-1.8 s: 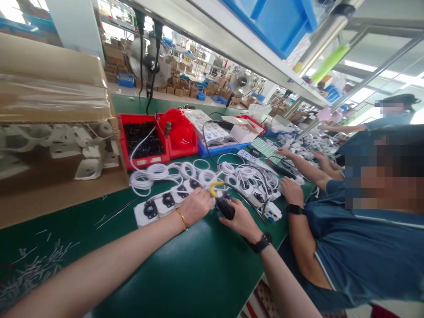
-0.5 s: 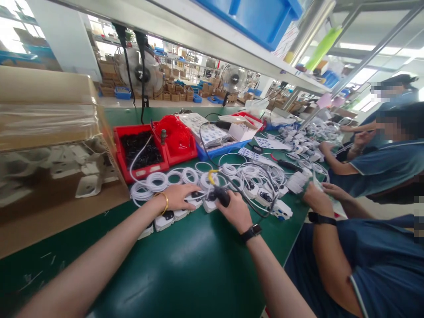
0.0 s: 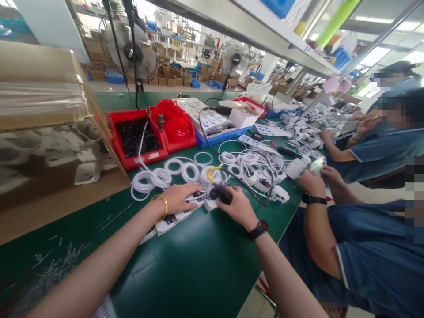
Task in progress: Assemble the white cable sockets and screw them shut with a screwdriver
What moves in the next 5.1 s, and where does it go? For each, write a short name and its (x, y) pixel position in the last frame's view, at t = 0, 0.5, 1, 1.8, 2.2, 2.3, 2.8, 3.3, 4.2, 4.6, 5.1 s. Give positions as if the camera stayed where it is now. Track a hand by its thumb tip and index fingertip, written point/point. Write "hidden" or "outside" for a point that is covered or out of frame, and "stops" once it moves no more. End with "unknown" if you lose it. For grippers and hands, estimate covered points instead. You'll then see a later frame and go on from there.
black electric screwdriver: (223, 194) (234, 228) (247, 220) (240, 235) (235, 237) (235, 235) (236, 236) (241, 245) (312, 278) (387, 313) (357, 317)
white socket with coiled cable: (147, 235) (145, 297) (139, 297) (139, 297) (139, 297) (139, 297) (139, 297) (139, 297) (139, 297) (139, 297) hidden
white socket with coiled cable: (166, 223) (171, 279) (173, 280) (173, 280) (173, 280) (173, 280) (166, 281) (160, 261) (165, 276) hidden hidden
white socket with coiled cable: (184, 213) (190, 257) (192, 256) (192, 256) (192, 256) (192, 256) (188, 252) (186, 251) (183, 248) (186, 254) hidden
white socket with coiled cable: (197, 199) (208, 240) (208, 239) (208, 239) (208, 239) (208, 239) (202, 233) (208, 244) (204, 240) (204, 240) hidden
white socket with coiled cable: (211, 200) (211, 200) (229, 223) (225, 242) (225, 242) (225, 242) (225, 242) (225, 242) (225, 242) (225, 242) hidden
white socket with coiled cable: hidden hidden hidden hidden (244, 238) (244, 238) (244, 238) (244, 238) (244, 238) (244, 238) (250, 246)
left hand: (196, 205)/(204, 190) (205, 228)/(209, 216) (231, 243)/(230, 228) (217, 236)/(218, 226) (203, 223)/(202, 226) (203, 216)/(199, 219) (193, 222)/(193, 214) (218, 238)/(212, 228) (183, 292)/(170, 247) (185, 268)/(189, 243) (249, 242)/(256, 227)
right hand: (219, 202)/(222, 189) (230, 239)/(232, 219) (243, 236)/(241, 220) (233, 250)/(231, 225) (229, 251)/(231, 222) (229, 250)/(231, 222) (229, 249)/(230, 225) (233, 261)/(233, 234) unknown

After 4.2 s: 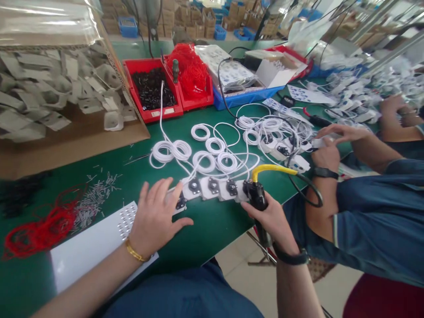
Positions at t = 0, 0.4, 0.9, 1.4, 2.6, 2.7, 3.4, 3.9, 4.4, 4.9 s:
black electric screwdriver: (310, 223) (386, 253) (349, 248) (384, 240) (359, 194) (354, 191) hidden hidden hidden (314, 198)
white socket with coiled cable: (244, 189) (244, 189) (252, 192) (247, 189) stops
left hand: (191, 216)/(182, 185) (193, 202)/(198, 186) (253, 192)/(263, 182) (248, 193)/(253, 186) (248, 192)/(252, 189) (248, 193)/(252, 188) (247, 194)/(251, 188) (248, 194)/(251, 188) (248, 194)/(251, 188) (247, 193)/(254, 182)

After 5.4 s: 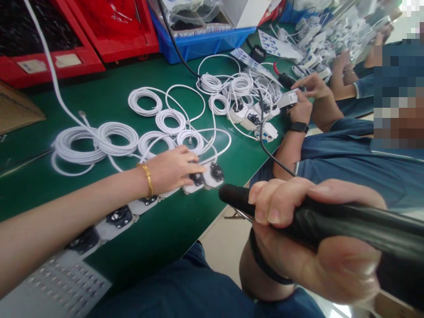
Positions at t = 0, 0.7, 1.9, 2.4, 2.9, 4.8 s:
black electric screwdriver: (325, 228) (316, 224) hidden hidden hidden hidden
left hand: (194, 180)/(206, 173) (196, 182)/(206, 173) (195, 184)/(202, 176) (195, 184)/(202, 176) (195, 187)/(202, 178) (170, 193)/(174, 180)

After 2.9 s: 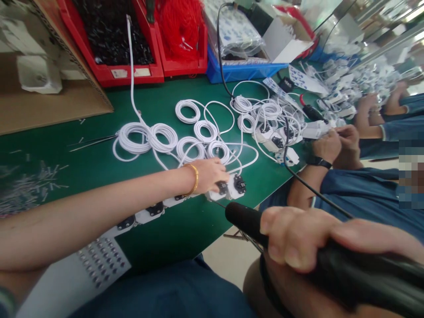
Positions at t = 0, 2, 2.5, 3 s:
black electric screwdriver: (325, 258) (304, 229) (285, 256) hidden
left hand: (219, 192)/(226, 185) (198, 192)/(203, 181) stops
right hand: (363, 258)/(342, 235) (314, 241)/(316, 209) unknown

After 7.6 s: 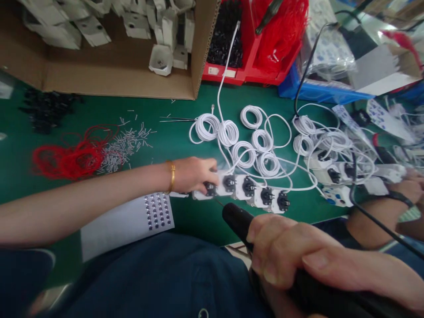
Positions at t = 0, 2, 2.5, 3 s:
black electric screwdriver: (308, 283) hidden hidden outside
left hand: (205, 193)/(216, 187) (205, 194)/(215, 188) (189, 193)/(206, 174) (180, 187)/(193, 185)

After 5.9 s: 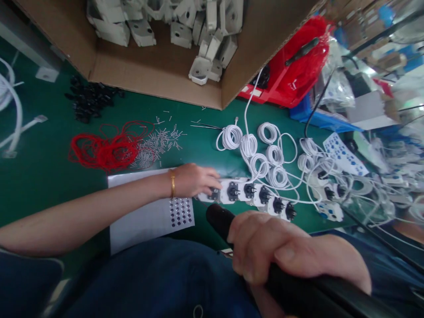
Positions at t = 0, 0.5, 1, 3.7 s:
black electric screwdriver: (291, 284) outside outside outside
left hand: (212, 192)/(220, 189) (287, 231)/(291, 220) (299, 222)/(301, 221) (295, 223)/(299, 221)

